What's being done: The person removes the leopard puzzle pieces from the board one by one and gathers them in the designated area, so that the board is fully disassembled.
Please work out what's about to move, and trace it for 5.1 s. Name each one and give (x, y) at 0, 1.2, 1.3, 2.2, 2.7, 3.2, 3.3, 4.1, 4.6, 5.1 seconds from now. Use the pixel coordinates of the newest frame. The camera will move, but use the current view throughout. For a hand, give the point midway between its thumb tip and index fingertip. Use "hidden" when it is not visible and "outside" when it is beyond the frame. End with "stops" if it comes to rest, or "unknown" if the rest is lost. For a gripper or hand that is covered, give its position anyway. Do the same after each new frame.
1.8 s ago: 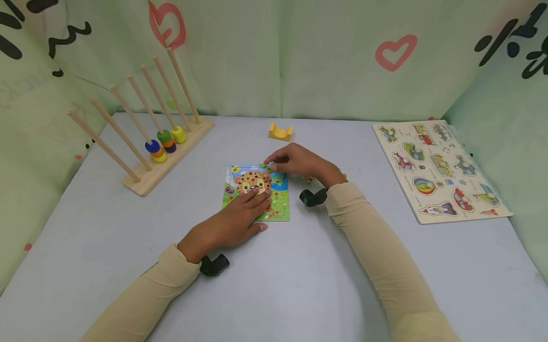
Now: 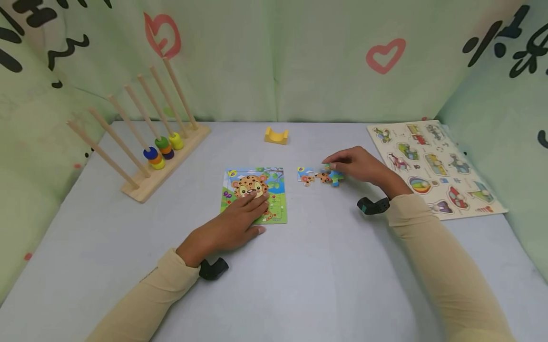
blue sky and tree corner puzzle piece: (335, 177) (357, 179) stops
right hand: (334, 164) (357, 170) (357, 170) (356, 171) (357, 164) (340, 155) (334, 154) (281, 162) (260, 170) (246, 175)

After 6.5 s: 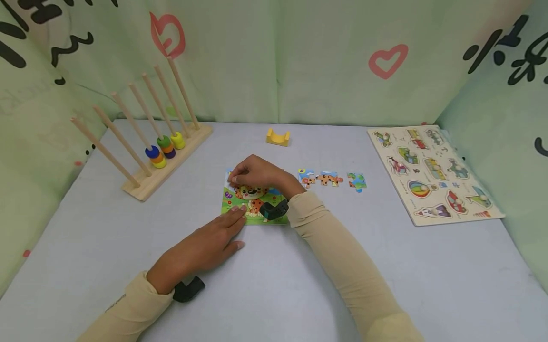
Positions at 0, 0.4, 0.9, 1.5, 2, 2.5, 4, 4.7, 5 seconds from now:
puzzle piece with purple flowers: (233, 194) (233, 194) (233, 194) (233, 194) (233, 193) (236, 191) (281, 194) (306, 200) (309, 202)
right hand: (240, 180) (239, 183) (238, 187) (238, 187) (236, 182) (239, 179) (280, 185) (305, 190) (309, 196)

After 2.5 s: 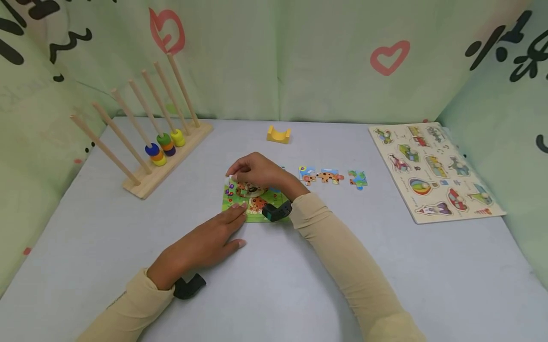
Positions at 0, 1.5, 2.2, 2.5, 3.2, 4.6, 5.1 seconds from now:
puzzle piece with purple flowers: (236, 189) (282, 192) (307, 198) (310, 200) (312, 203) hidden hidden
right hand: (240, 177) (281, 183) (305, 188) (310, 194) (312, 195) (265, 175) (261, 176)

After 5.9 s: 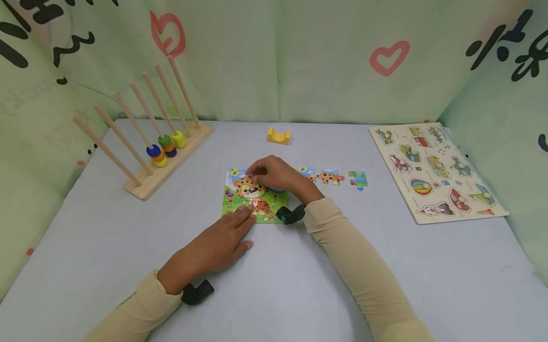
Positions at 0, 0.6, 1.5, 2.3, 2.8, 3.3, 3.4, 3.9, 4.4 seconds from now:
leopard face puzzle piece: (253, 193) (253, 192) (253, 191) (254, 190) (257, 189) (257, 188) (259, 186) (273, 182) (289, 186)
right hand: (258, 176) (259, 180) (258, 185) (261, 182) (263, 182) (265, 181) (266, 178) (278, 170) (293, 176)

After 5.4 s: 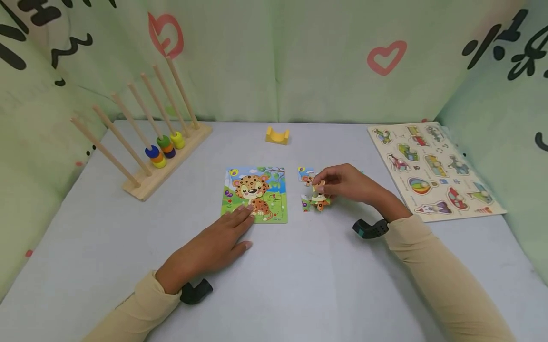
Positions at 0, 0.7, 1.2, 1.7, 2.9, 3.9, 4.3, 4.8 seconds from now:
leopard face puzzle piece: (320, 196) (337, 203) stops
right hand: (322, 188) (337, 194) (335, 195) (335, 190) (285, 179) (271, 188) stops

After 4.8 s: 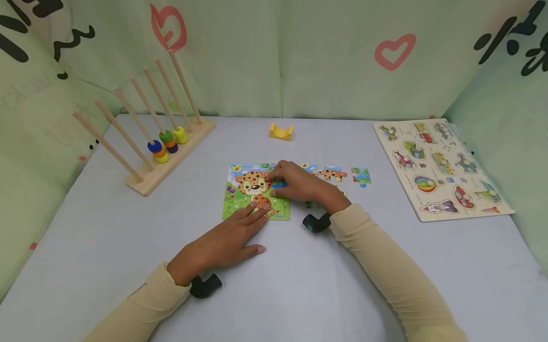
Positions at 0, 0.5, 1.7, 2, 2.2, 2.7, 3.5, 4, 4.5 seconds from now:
green and blue edge puzzle piece: (277, 191) (277, 190) (282, 186) (293, 185) (301, 187) (318, 190) (353, 194) (364, 201) (365, 201)
right hand: (276, 187) (274, 184) (285, 178) (297, 177) (304, 179) (320, 182) (351, 187) (363, 193) (363, 195)

